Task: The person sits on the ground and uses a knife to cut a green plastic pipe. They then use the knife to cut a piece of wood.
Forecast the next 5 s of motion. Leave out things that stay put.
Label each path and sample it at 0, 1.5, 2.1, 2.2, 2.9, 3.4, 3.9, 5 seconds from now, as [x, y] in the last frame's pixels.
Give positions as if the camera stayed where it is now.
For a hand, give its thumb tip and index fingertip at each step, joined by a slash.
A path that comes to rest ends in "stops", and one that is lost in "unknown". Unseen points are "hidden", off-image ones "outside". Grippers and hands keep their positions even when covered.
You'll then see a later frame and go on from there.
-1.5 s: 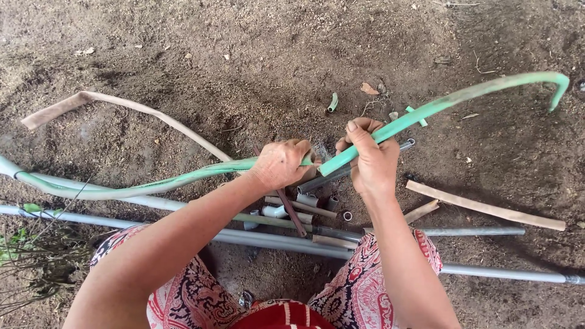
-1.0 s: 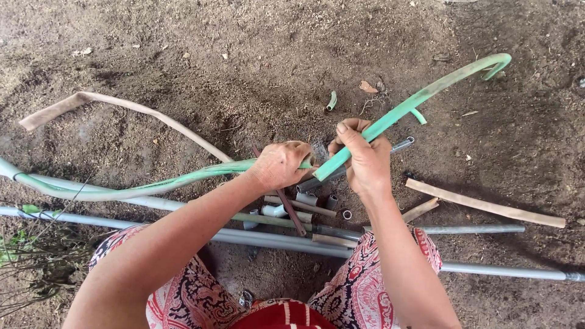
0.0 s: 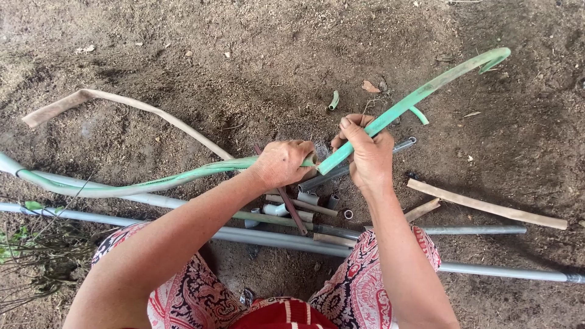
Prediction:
bright green hose with a curved end: [423, 92] [459, 102] [457, 126] [457, 126] [456, 114] [455, 120] [454, 101] outside
left hand: [310, 164]/[306, 155] [311, 161]/[309, 150] [308, 159]/[306, 146] [308, 158]/[305, 146] [308, 160]/[305, 147] [307, 158]/[305, 145] [316, 162]/[308, 156] [316, 177]/[307, 162]
right hand: [342, 119]/[348, 119] [345, 117]/[354, 119] [348, 117]/[356, 123] [348, 117]/[356, 122] [348, 116]/[354, 121] [348, 115]/[355, 121] [342, 116]/[349, 121] [578, 206]/outside

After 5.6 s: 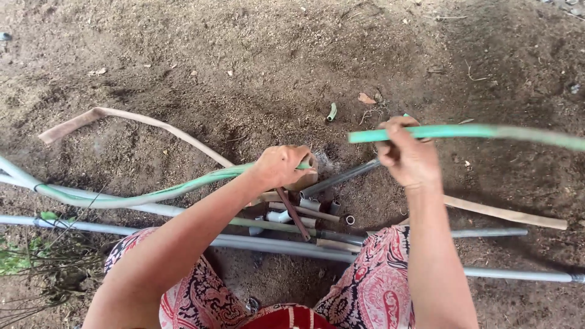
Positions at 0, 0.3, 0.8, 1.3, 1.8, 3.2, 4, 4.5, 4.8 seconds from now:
bright green hose with a curved end: [484, 132] [449, 140] [446, 154] [442, 157] [438, 169] [436, 178] [427, 175] [415, 174] [417, 162]
left hand: [310, 173]/[302, 163] [308, 168]/[302, 158] [306, 159]/[304, 151] [304, 161]/[302, 149] [305, 163]/[304, 152] [302, 175]/[302, 163] [294, 167]/[292, 160] [298, 174]/[300, 165] [297, 169]/[298, 163]
right hand: [391, 120]/[398, 127] [345, 139]/[352, 139] [340, 147]/[347, 143] [335, 150]/[340, 146] [330, 150]/[337, 147] [323, 160]/[328, 161] [309, 155]/[312, 155] [300, 163]/[305, 162] [308, 154]/[314, 159]

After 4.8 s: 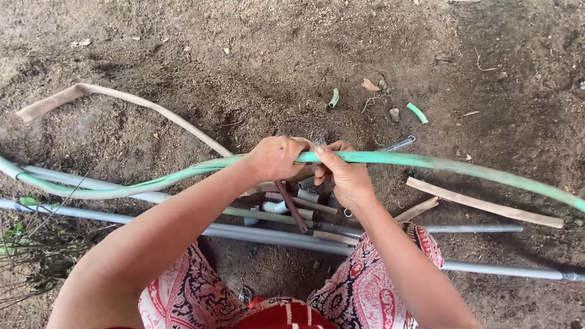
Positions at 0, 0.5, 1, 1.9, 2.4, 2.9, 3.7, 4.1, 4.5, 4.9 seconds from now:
bright green hose with a curved end: [441, 164] [441, 165] [443, 163] [441, 162] [439, 161] [437, 160] [435, 159] [429, 158] stops
left hand: [303, 161]/[305, 154] [306, 163]/[303, 155] [307, 163]/[307, 153] [305, 163]/[307, 152] [305, 165]/[307, 151] [304, 166]/[302, 152] [306, 171]/[305, 152] [297, 171]/[292, 159] [297, 182]/[289, 176] [295, 178]/[287, 175]
right hand: [318, 147]/[323, 152] [331, 141]/[323, 152] [328, 143]/[331, 154] [325, 144]/[325, 153] [325, 143]/[327, 154] [326, 141]/[329, 154] [325, 143]/[328, 154] [323, 146]/[327, 154] [317, 160]/[322, 162] [317, 160]/[322, 162]

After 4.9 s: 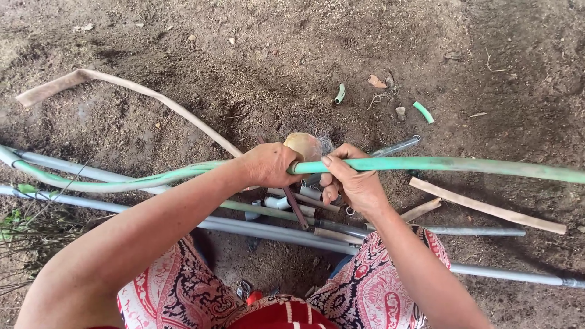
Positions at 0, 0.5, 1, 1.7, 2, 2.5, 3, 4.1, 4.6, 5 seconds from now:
bright green hose with a curved end: [443, 164] [447, 159] [438, 141] [442, 148] [440, 152] [441, 160] [445, 161] [481, 248] [489, 219] [500, 216]
left hand: [301, 176]/[292, 172] [305, 168]/[297, 161] [317, 177]/[308, 163] [318, 173]/[312, 161] [316, 181]/[305, 171] [301, 185]/[293, 175] [317, 184]/[306, 172] [310, 169]/[308, 159] [316, 153]/[312, 144] [307, 158]/[298, 147]
right hand: [325, 159]/[330, 162] [330, 151]/[334, 159] [330, 145]/[329, 156] [316, 175]/[322, 188] [317, 162]/[319, 161] [301, 177]/[303, 159] [324, 174]/[314, 163] [333, 194]/[324, 176] [341, 205]/[336, 186] [350, 210]/[345, 192]

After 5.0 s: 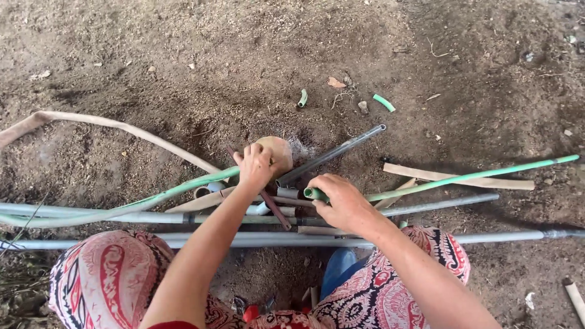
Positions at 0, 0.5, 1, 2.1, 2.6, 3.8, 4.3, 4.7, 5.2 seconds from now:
long faded green hose with dark streaks: [114, 211] [118, 203] [111, 209] [107, 213] [105, 218] [138, 194] [131, 200] stops
bright green hose with a curved end: [443, 182] [433, 187] [428, 191] [437, 186] [427, 190] [462, 183] [458, 183] [438, 190] [428, 197]
short flat tan strip: [208, 200] [208, 200] [208, 200] hidden hidden [228, 190] [235, 184] [230, 185] [223, 197]
left hand: [277, 165]/[268, 157] [279, 171]/[269, 160] [248, 188]/[240, 172] [217, 193]/[210, 180] [212, 197]/[208, 187] [217, 196]/[213, 189] [225, 193]/[222, 184] [225, 189]/[223, 182] [232, 198]/[233, 195]
right hand: [316, 203]/[310, 187] [314, 203]/[309, 195] [314, 210]/[311, 203] [339, 193]/[337, 178] [332, 195]/[332, 180] [325, 236]/[318, 226] [325, 256]/[321, 245] [326, 252]/[323, 242] [295, 206]/[300, 188]

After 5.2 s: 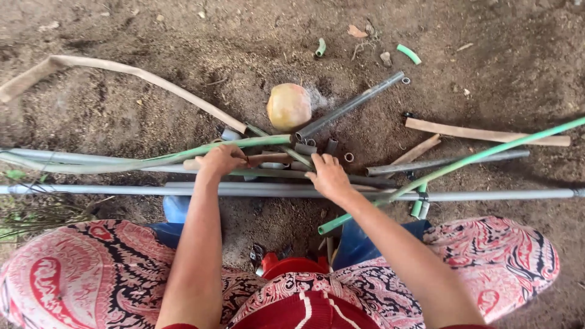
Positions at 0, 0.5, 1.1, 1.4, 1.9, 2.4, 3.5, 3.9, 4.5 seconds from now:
short flat tan strip: [238, 161] [231, 122] [262, 110] [276, 112] [281, 111] [278, 118] [281, 124] stops
dark-handled knife: [352, 180] [334, 174] [348, 167] [323, 141] [303, 130] [294, 134] [288, 132] [282, 118] [285, 130]
left hand: [245, 164]/[245, 160] [230, 127]/[228, 122] [268, 111]/[267, 108] [280, 118]/[281, 109] [282, 117]/[277, 107] [276, 122]/[276, 112] [276, 123]/[277, 122] stops
right hand: [308, 174]/[313, 156] [317, 172]/[321, 178] [357, 198]/[357, 180] [336, 193]/[339, 173] [324, 189]/[325, 165] [320, 190]/[319, 164] [319, 192]/[310, 162] [302, 153]/[293, 124] [313, 189]/[308, 161]

